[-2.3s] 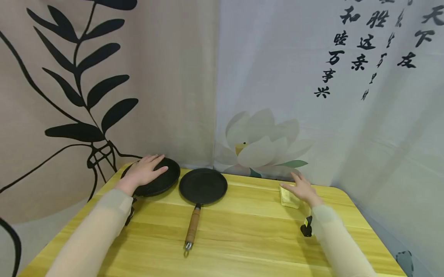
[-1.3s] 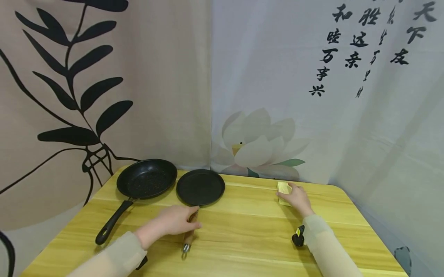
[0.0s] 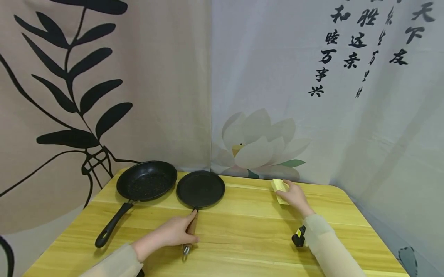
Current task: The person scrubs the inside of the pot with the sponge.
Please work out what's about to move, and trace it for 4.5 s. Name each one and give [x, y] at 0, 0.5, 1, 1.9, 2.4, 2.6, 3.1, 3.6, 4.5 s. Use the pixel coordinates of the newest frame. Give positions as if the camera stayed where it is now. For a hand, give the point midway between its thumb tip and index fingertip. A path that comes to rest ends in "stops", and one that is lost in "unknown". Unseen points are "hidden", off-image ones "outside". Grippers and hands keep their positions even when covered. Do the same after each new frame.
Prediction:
small black pan with wooden handle: [201, 192] [202, 192] [209, 193] [228, 194] stops
yellow sponge: [281, 192] [275, 190] [273, 190] [268, 189] [262, 187] [259, 188] [251, 190] [246, 195] [240, 199]
left hand: [195, 223] [198, 224] [206, 225] [224, 226] stops
right hand: [276, 185] [270, 184] [268, 185] [262, 184] [255, 184] [253, 184] [245, 188] [239, 193] [233, 199]

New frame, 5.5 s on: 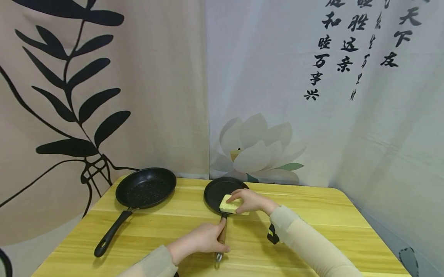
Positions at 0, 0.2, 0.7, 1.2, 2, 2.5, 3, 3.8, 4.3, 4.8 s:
yellow sponge: [234, 205] [232, 205] [229, 204] [227, 203] [223, 201] [221, 200] [218, 196] [218, 192] [220, 189] [229, 183]
right hand: [228, 206] [227, 207] [223, 207] [220, 206] [216, 204] [214, 202] [212, 198] [212, 195] [213, 192] [221, 187]

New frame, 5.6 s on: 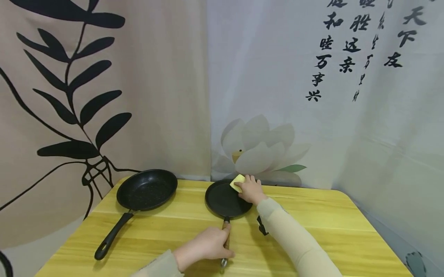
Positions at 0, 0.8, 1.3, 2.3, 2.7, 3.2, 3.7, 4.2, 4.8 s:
yellow sponge: [239, 184] [247, 185] [250, 187] [253, 194] [253, 196] [251, 198] [249, 201] [246, 205] [241, 207]
right hand: [232, 189] [240, 190] [243, 192] [247, 199] [247, 201] [246, 203] [243, 206] [240, 209] [235, 210]

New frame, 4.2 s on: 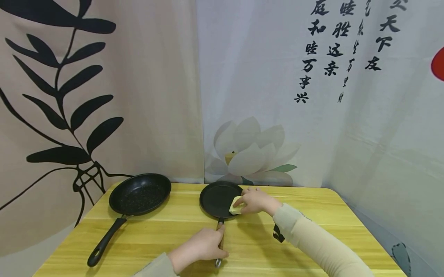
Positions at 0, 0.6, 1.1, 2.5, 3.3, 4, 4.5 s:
yellow sponge: [239, 205] [235, 207] [230, 208] [222, 207] [218, 205] [214, 201] [213, 196]
right hand: [234, 210] [229, 211] [225, 211] [215, 210] [211, 208] [208, 204] [207, 199]

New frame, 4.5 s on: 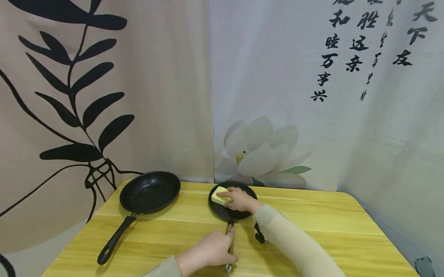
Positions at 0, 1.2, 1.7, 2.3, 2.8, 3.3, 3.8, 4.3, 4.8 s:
yellow sponge: [223, 197] [236, 194] [235, 199] [233, 203] [228, 205] [225, 203] [223, 201] [222, 197] [227, 194]
right hand: [216, 200] [229, 196] [229, 202] [227, 207] [221, 209] unknown

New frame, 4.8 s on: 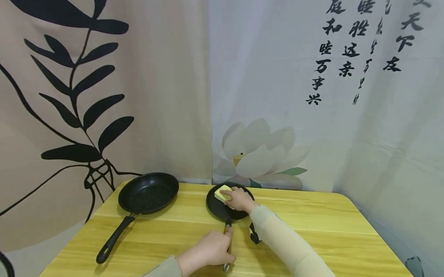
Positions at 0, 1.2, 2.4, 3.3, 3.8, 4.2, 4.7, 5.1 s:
small black pan with wooden handle: [230, 204] [230, 204] [231, 205] [247, 205] [265, 207] [280, 207] [284, 206] [284, 207]
yellow sponge: [225, 195] [233, 198] [246, 192] [262, 194] [280, 196] [294, 197] [298, 197] [296, 193]
left hand: [230, 243] [230, 243] [231, 242] [249, 244] [270, 245] [287, 246] [297, 245] [292, 239]
right hand: [218, 197] [227, 196] [244, 184] [259, 188] [276, 191] [290, 192] [293, 190] [292, 187]

